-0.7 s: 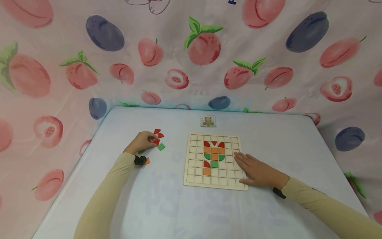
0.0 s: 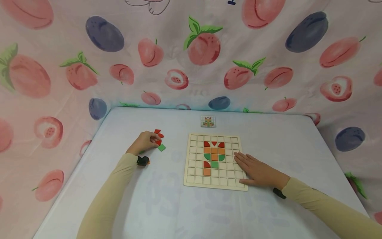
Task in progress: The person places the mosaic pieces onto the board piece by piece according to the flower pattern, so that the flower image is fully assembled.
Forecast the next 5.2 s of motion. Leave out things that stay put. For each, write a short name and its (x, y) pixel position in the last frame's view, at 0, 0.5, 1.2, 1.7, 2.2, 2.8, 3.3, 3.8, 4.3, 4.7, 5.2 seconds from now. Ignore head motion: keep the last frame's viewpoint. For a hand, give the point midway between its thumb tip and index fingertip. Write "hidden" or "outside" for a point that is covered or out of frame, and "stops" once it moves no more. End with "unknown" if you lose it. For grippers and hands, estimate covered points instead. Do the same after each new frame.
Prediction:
red quarter-circle tile: (159, 142) (159, 142) (171, 140) (190, 146) (207, 157) (219, 162) (224, 165) stops
left hand: (161, 143) (161, 143) (173, 141) (193, 147) (210, 158) (222, 163) (225, 165) stops

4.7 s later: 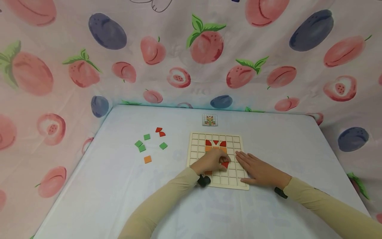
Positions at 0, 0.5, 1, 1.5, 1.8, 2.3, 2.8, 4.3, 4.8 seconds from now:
green square tile: (164, 145) (164, 145) (164, 145) (164, 145) (164, 145) (164, 145) (164, 145) (164, 146) (175, 147)
left hand: (228, 166) (226, 166) (226, 165) (222, 160) (212, 154) (186, 145) (167, 145) (165, 147) (176, 149)

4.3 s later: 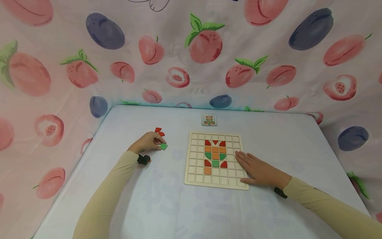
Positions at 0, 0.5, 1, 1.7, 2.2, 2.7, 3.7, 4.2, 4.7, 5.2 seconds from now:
green square tile: (164, 146) (174, 147) (193, 157) (200, 162) stops
left hand: (164, 147) (175, 149) (194, 158) (201, 163) (201, 163) (199, 161) (154, 134) (148, 136) (148, 138) (149, 139)

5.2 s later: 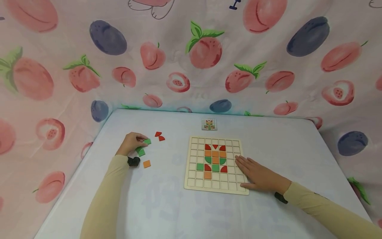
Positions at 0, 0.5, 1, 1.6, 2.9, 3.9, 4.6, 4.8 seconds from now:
green square tile: (147, 141) (164, 142) (194, 148) (218, 160) (231, 168) stops
left hand: (149, 143) (165, 143) (195, 149) (219, 160) (232, 169) (230, 167) (201, 155) (190, 149)

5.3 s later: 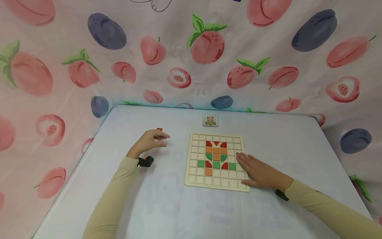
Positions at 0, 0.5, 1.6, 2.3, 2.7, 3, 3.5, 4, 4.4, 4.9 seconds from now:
orange square tile: (148, 160) (148, 160) (154, 156) (154, 156) (154, 156) (155, 155) (160, 155) (161, 154) (170, 151) (197, 156)
left hand: (169, 141) (154, 142) (160, 156) (155, 157) (156, 156) (156, 156) (160, 156) (161, 155) (171, 152) (197, 157)

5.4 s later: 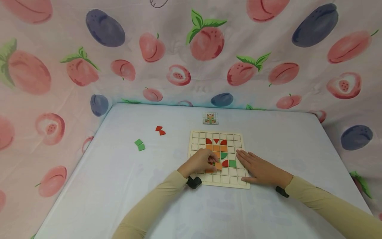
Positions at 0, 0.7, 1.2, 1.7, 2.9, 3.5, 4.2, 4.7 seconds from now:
orange square tile: (218, 166) (225, 170) stops
green square tile: (138, 142) (138, 142) (138, 142) (138, 142) (138, 142) (137, 141) (148, 138) (179, 148)
left hand: (218, 167) (225, 172) (214, 164) (184, 147) (142, 141) (137, 142) (149, 139) (180, 148)

